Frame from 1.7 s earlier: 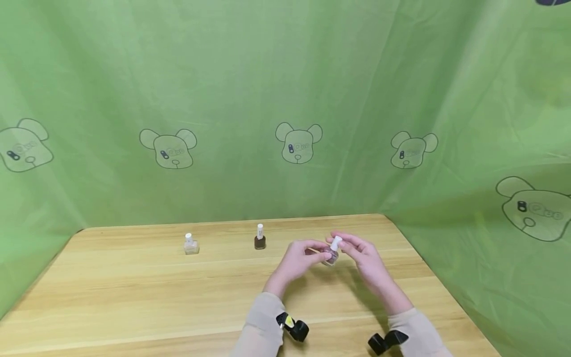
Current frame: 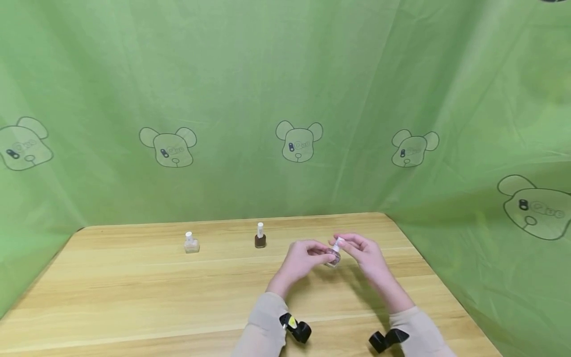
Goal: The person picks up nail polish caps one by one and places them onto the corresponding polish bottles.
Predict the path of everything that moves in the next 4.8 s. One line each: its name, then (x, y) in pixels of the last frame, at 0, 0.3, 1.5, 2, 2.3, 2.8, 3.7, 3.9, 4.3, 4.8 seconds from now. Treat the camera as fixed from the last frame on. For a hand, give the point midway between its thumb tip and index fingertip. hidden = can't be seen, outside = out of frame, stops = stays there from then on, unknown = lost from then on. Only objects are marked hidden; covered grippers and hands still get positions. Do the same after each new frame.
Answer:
white nail polish cap: (338, 244) (339, 247) (338, 245) (337, 244) (337, 245) (339, 249) (338, 243) (338, 245) (338, 247) (328, 238)

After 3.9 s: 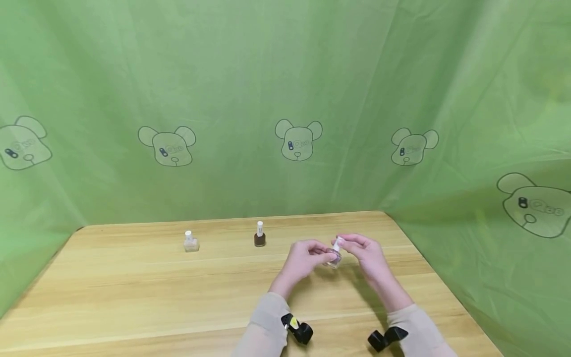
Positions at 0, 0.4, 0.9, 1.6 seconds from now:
purple nail polish bottle: (334, 257) (334, 258) (326, 248) (317, 243)
white nail polish cap: (337, 244) (338, 245) (328, 236) (317, 234)
left hand: (346, 252) (347, 254) (338, 244) (329, 240)
right hand: (349, 238) (350, 239) (356, 232) (389, 227)

